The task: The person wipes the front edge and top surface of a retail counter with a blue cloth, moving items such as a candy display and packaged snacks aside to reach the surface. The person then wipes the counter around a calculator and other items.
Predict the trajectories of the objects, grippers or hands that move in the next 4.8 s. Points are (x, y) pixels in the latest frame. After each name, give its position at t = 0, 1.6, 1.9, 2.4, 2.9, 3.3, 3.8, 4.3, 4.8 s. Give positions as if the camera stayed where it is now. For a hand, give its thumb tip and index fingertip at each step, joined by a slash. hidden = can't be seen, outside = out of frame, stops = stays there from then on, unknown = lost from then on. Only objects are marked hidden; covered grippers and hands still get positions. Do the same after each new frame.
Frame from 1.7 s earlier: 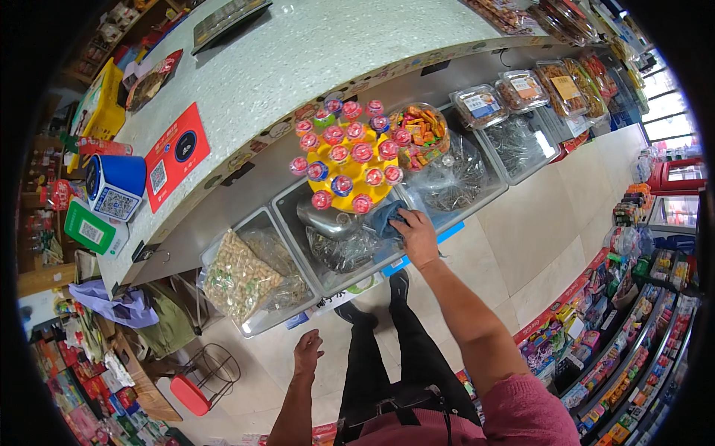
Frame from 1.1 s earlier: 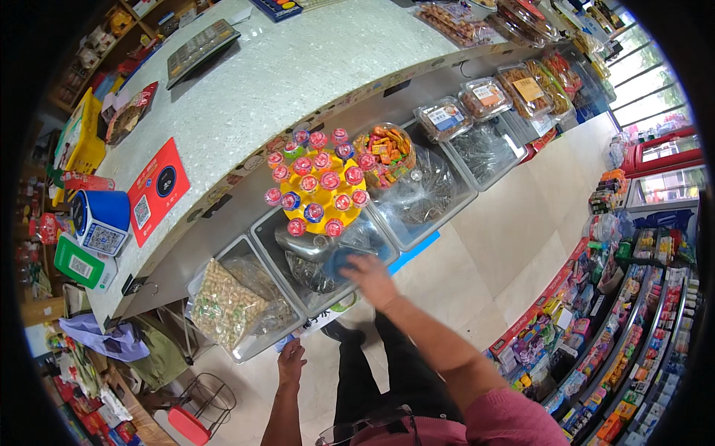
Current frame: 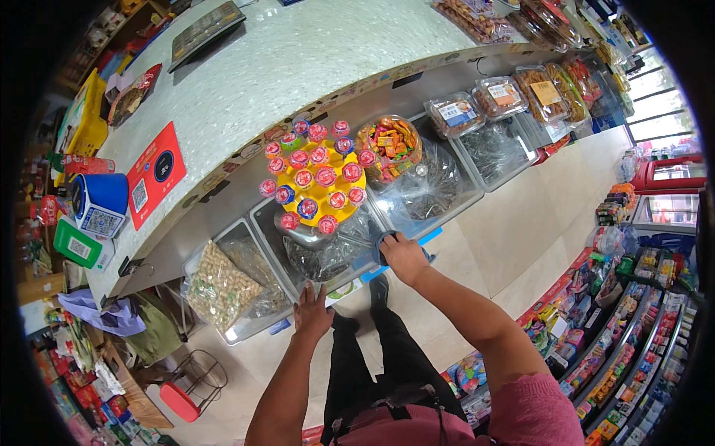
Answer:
blue cleaning cloth: (388, 244) (359, 269) (335, 283) (374, 246) (347, 243) (274, 270) (268, 239) (338, 290) (334, 269)
left hand: (332, 313)/(322, 286) (325, 305)/(320, 281) (314, 301)/(313, 277) (303, 320)/(300, 306) (292, 331)/(288, 321) (286, 345)/(283, 336) (288, 381)/(289, 376) (277, 377)/(277, 371) (268, 383)/(270, 378)
right hand: (390, 255)/(388, 250) (369, 277)/(364, 264) (346, 292)/(339, 279) (379, 264)/(374, 247) (347, 263)/(343, 245) (282, 270)/(281, 252) (272, 241)/(276, 222) (340, 288)/(339, 272) (343, 273)/(335, 267)

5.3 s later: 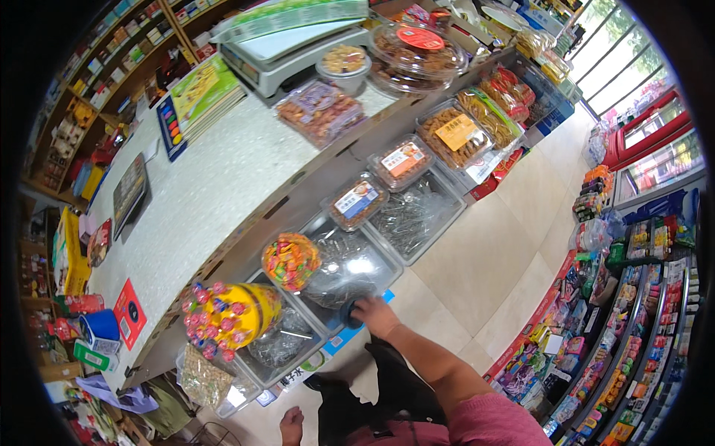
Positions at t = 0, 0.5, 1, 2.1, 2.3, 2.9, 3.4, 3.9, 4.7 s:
blue cleaning cloth: (351, 313) (393, 253) (442, 212) (412, 237) (416, 243) (454, 217) (415, 253) (442, 294) (431, 191)
left hand: (297, 416)/(295, 408) (240, 234)/(237, 201) (249, 218)/(253, 177) (248, 221)/(252, 181) (248, 221)/(252, 181) (251, 215)/(256, 176) (257, 210)/(260, 172) (263, 206)/(263, 169) (248, 229)/(248, 191)
right hand: (363, 314)/(356, 310) (409, 263)/(401, 252) (435, 229)/(435, 221) (415, 249)/(414, 239) (424, 245)/(424, 235) (446, 222)/(462, 221) (407, 261)/(423, 257) (441, 289)/(450, 281) (426, 208)/(430, 190)

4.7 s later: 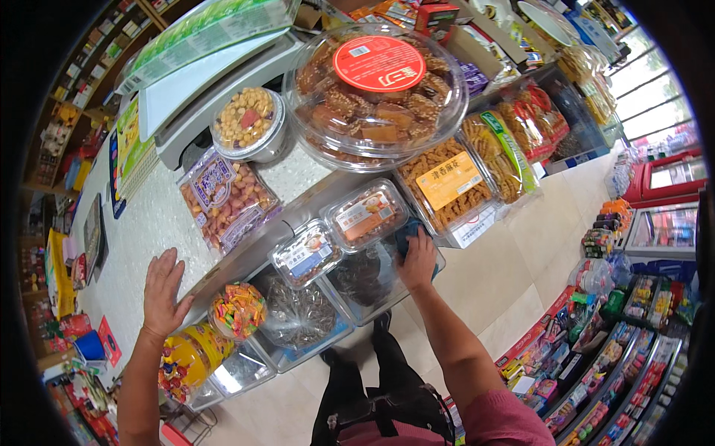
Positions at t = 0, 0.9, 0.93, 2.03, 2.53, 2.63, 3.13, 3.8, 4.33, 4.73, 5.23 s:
blue cleaning cloth: (409, 236) (419, 255) (417, 252) (348, 279) (350, 279) (337, 279) (452, 267) (451, 261) (426, 271) (360, 322) (323, 368)
right hand: (399, 255)/(408, 235) (402, 276)/(399, 261) (411, 270)/(412, 252) (347, 290)/(337, 276) (355, 291)/(346, 276) (341, 295)/(334, 277) (453, 273)/(449, 268) (453, 262)/(460, 249) (425, 273)/(433, 280) (353, 322)/(363, 326) (317, 366)/(322, 360)

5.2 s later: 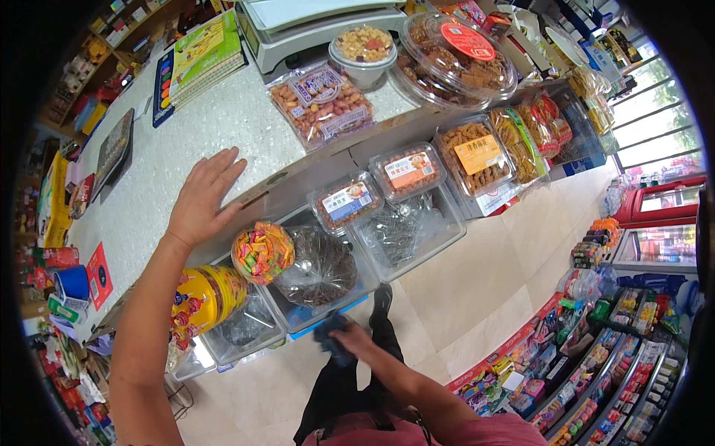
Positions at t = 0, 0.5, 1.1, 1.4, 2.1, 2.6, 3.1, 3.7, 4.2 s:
blue cleaning cloth: (334, 334) (386, 251) (455, 337) (448, 399) (454, 427) (456, 427) (443, 432) outside outside
left hand: (234, 203)/(242, 160) (240, 208)/(247, 164) (227, 202)/(234, 159) (262, 199)/(268, 161) (289, 441)/(282, 440) outside outside outside outside
right hand: (330, 331)/(333, 326) (388, 268)/(387, 251) (454, 335)/(454, 329) (452, 400)/(456, 395) (459, 429)/(462, 422) (457, 431)/(461, 423) (445, 436)/(449, 425) outside outside

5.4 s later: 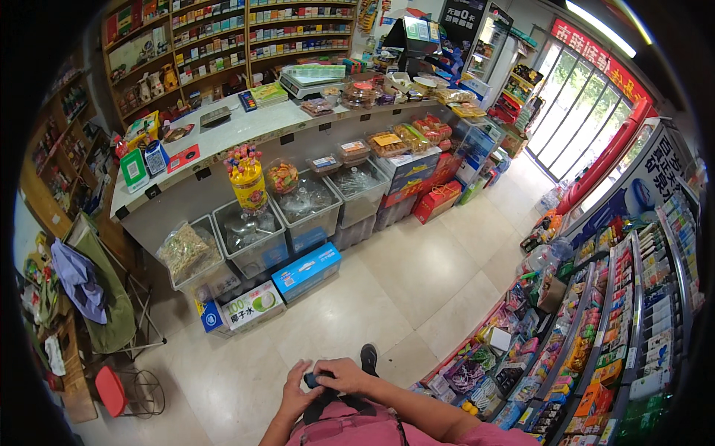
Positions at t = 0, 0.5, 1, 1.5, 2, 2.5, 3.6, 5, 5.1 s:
blue cleaning cloth: (314, 379) (316, 374) (318, 346) (342, 328) (322, 350) (326, 344) (319, 364) (319, 354) (318, 354)
left hand: (322, 386)/(310, 366) (313, 387)/(311, 379) (278, 367)/(279, 355) (268, 360)/(270, 352) (289, 356)/(296, 358) (270, 359)/(279, 357) (282, 354)/(291, 356) (270, 366)/(264, 355) (270, 372)/(265, 357)
right hand: (319, 379)/(318, 371) (319, 358)/(321, 355) (344, 323)/(343, 326) (345, 323)/(345, 324) (349, 325)/(346, 326) (369, 326)/(366, 328) (353, 342)/(362, 335) (374, 329)/(369, 317) (372, 335)/(367, 322)

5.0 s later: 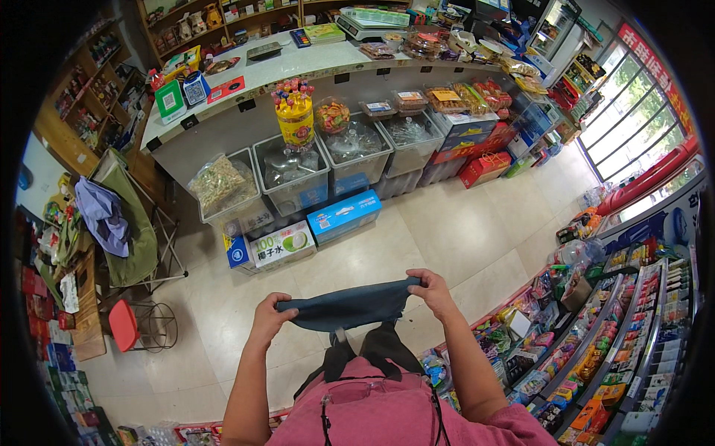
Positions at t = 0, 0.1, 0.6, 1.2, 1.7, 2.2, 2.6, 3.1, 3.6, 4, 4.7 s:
blue cleaning cloth: (349, 307) (347, 306) (347, 289) (349, 290) (340, 282) (315, 295) (319, 301) (332, 308) (313, 295) (292, 313) (353, 197)
left hand: (294, 312)/(289, 300) (293, 319)/(290, 303) (243, 278)/(252, 275) (287, 286)/(301, 284) (289, 277)/(328, 273) (278, 279)/(305, 274) (282, 285)/(312, 280) (311, 313)/(313, 289) (286, 295)/(288, 288) (283, 303)/(293, 298) (268, 328)/(269, 328)
right hand: (410, 288)/(407, 275) (407, 294)/(404, 279) (442, 243)/(430, 244) (410, 267)/(399, 267) (312, 328)/(319, 292) (357, 308)/(350, 308) (368, 296)/(353, 297) (357, 297)/(344, 286) (371, 290)/(355, 287) (306, 321)/(300, 302) (354, 189)/(355, 190)

